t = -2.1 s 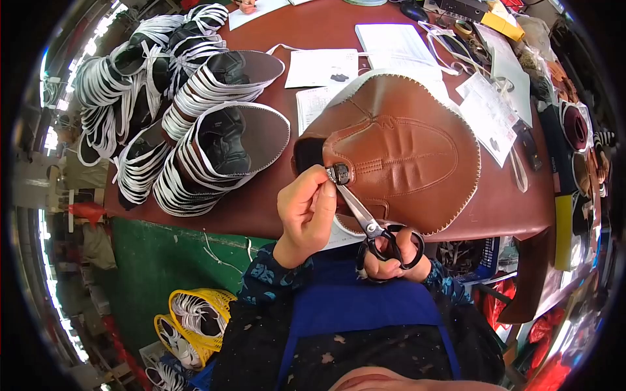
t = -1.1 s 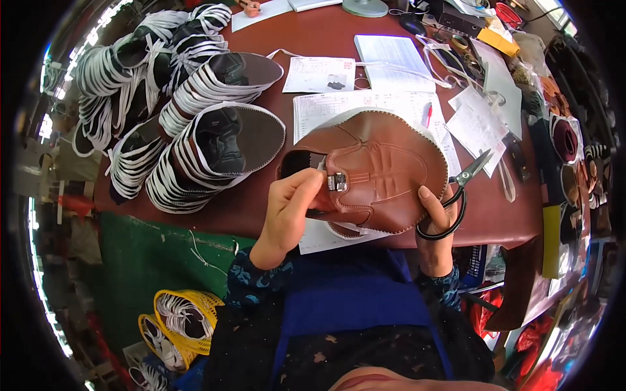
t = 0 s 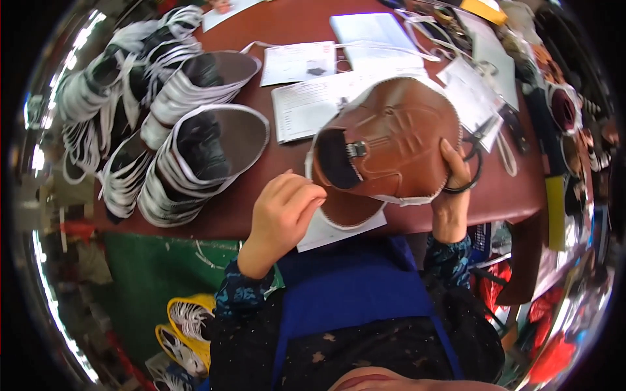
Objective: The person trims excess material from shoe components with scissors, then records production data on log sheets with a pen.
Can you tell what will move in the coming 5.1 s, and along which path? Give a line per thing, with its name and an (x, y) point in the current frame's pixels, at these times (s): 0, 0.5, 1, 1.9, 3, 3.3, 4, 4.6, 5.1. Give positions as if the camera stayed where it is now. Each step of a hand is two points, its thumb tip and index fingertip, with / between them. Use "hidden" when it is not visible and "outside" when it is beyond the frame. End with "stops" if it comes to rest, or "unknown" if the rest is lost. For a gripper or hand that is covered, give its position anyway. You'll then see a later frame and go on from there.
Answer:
black-handled scissors: (473, 142) (477, 150) (445, 157) (372, 190) (377, 185) (381, 182) (381, 181) (369, 188) (372, 182)
brown leather shoe upper: (389, 142) (366, 143) (235, 130) (231, 135) stops
brown leather shoe upper: (349, 208) (349, 208) (349, 208) (357, 119) (338, 117) (343, 115) (355, 108) (365, 116) (365, 116)
left hand: (323, 201)/(321, 193) (302, 168)/(305, 149) (214, 126)/(199, 104) (307, 165)/(310, 136) (300, 164)/(316, 159) (302, 163)/(319, 157) (325, 170)/(315, 141) (318, 163)/(307, 132) (322, 158)/(306, 129)
right hand: (445, 143)/(437, 125) (475, 145)/(461, 147) (419, 165)/(430, 162) (363, 215)/(384, 193) (400, 196)/(408, 181) (398, 190)/(406, 178) (396, 192)/(408, 175) (362, 214)/(378, 191) (374, 196)/(394, 179)

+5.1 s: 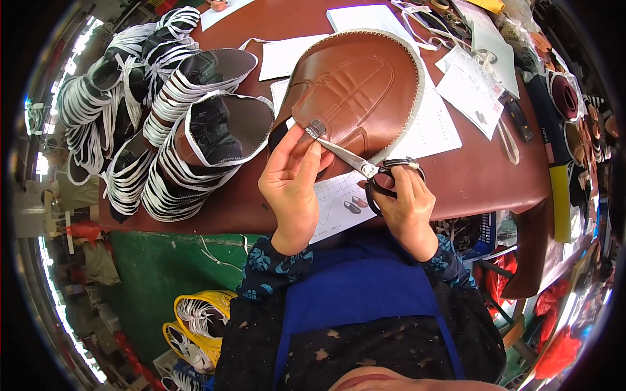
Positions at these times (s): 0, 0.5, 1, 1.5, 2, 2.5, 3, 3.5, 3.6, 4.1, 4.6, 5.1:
black-handled scissors: (369, 170) (366, 168) (361, 182) (372, 180) (371, 188) (361, 192) (370, 183) (371, 203) (368, 205) (363, 194) (364, 210) (384, 216)
brown leather shoe upper: (352, 101) (355, 93) (363, 98) (368, 101) (368, 100) (381, 102) (368, 88) (389, 107) (393, 106) (380, 100) (413, 118) (345, 93)
left hand: (316, 147)/(300, 120) (317, 146)/(299, 119) (314, 142)/(296, 110) (314, 140)/(325, 131) (303, 140)/(316, 145) (312, 138)/(319, 141) (328, 154)/(328, 135) (321, 164)/(320, 162) (322, 165)/(321, 164) (313, 133)/(329, 142) (312, 147)/(327, 146) (275, 127)/(286, 136)
right hand: (372, 184)/(391, 166) (369, 177)/(390, 166) (349, 205)/(355, 187) (370, 193)/(391, 178) (361, 207)/(377, 187) (361, 216)/(354, 212) (357, 209)/(378, 192) (367, 232)/(364, 217) (374, 235)/(364, 228) (382, 211)/(361, 225) (397, 199)/(371, 259) (385, 241)/(383, 233)

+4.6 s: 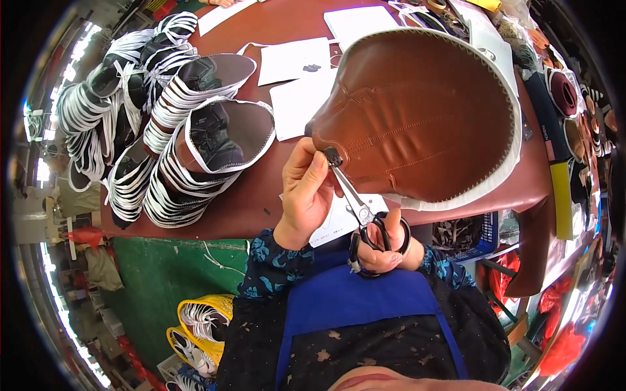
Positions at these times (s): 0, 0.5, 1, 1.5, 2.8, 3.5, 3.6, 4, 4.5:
black-handled scissors: (365, 215) (387, 220) (450, 156) (485, 134) (497, 140) stops
brown leather shoe upper: (413, 122) (342, 98) (374, 158) (328, 113) (234, 129) (216, 146) (209, 156) (188, 161) (194, 149)
left hand: (312, 153)/(327, 152) (275, 133)/(286, 143) (317, 160)/(328, 170) (251, 128)/(255, 107) (217, 140)/(215, 116) (231, 192)/(226, 143) (221, 199)/(212, 150) (199, 203)/(190, 156) (297, 167)/(291, 152)
right hand: (398, 203)/(373, 262) (387, 244)/(385, 237) (414, 170)/(418, 146) (490, 139)/(462, 139) (500, 158)/(508, 150) (426, 105)/(426, 98) (427, 106)/(427, 98) (444, 109)/(444, 104) (441, 107)/(437, 101)

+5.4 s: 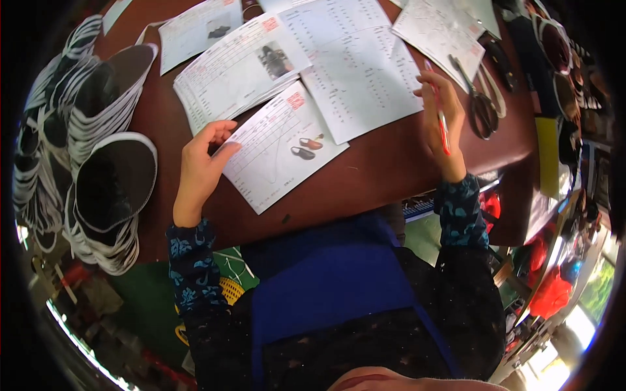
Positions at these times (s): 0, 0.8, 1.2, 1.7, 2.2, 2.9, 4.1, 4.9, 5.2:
red pen: (438, 109) (373, 155) (374, 159) (363, 163) (337, 177) (387, 146) (390, 151) (405, 158) (451, 147)
paper slip with picture of two loafers: (282, 147) (279, 164) (280, 163) (277, 162) (268, 177) (280, 172) stops
paper slip with dark shoe photo: (245, 68) (245, 68) (245, 68) (245, 68) (245, 68) (245, 68) (240, 70) (302, 94) (379, 165)
left hand: (237, 145)/(235, 125) (229, 158)/(233, 146) (223, 157)/(232, 147) (220, 156)/(228, 143) (237, 135)/(233, 118) (235, 113)/(238, 100) (226, 112)/(230, 101) (269, 148)/(290, 129) (367, 209)/(381, 198)
right hand: (429, 85)/(424, 75) (334, 146)/(346, 129) (337, 147)/(348, 132) (335, 151)/(342, 137) (318, 174)/(318, 156) (372, 134)/(375, 118) (382, 139)/(381, 126) (389, 127)/(394, 115) (432, 116)/(430, 107)

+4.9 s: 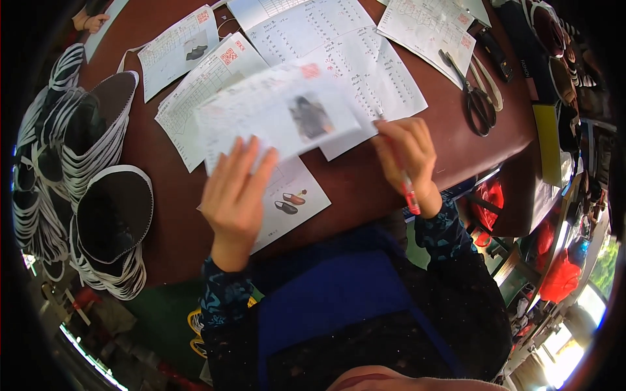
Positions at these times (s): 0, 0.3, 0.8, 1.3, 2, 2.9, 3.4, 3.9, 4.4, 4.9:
red pen: (399, 168) (447, 151) (416, 170) (412, 174) (397, 163) (407, 164) (406, 168) (406, 161) (430, 168) (383, 110)
paper slip with dark shoe photo: (281, 115) (371, 180) (376, 177) (375, 181) stops
left hand: (256, 174)/(274, 153) (364, 223)/(377, 211) (367, 221)/(375, 207) (358, 218)/(366, 192) (358, 222)/(367, 196) (354, 222)/(363, 199) (355, 221)/(364, 200) (353, 221)/(363, 201) (354, 223)/(364, 201) (368, 230)/(364, 200)
right hand: (379, 137)/(382, 124) (424, 120)/(421, 110) (386, 151)/(384, 141) (376, 156)/(376, 150) (353, 153)/(369, 163) (363, 152)/(384, 165) (362, 147)/(380, 161) (367, 150)/(386, 160) (398, 149)/(399, 149) (325, 119)/(350, 121)

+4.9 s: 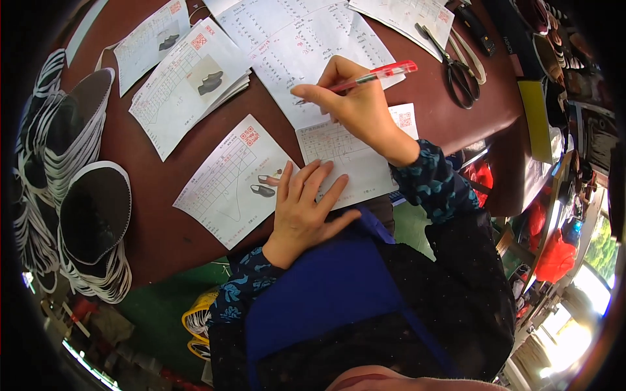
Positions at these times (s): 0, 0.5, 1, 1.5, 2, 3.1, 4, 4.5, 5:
red pen: (358, 81) (355, 96) (356, 96) (345, 60) (349, 73) (343, 81) (442, 162) (430, 94) (412, 132)
paper slip with dark shoe photo: (356, 158) (356, 158) (356, 158) (356, 158) (356, 158) (356, 158) (362, 157) (270, 117) (147, 42)
left hand: (351, 211)/(345, 179) (336, 175)/(314, 139) stops
right hand: (297, 93)/(324, 95) (304, 98)/(328, 107) (307, 97)/(328, 107) (290, 69)/(315, 79) (298, 76)/(318, 86) (292, 84)/(314, 92) (412, 135)/(425, 124) (386, 67)/(389, 55) (390, 97)/(390, 92)

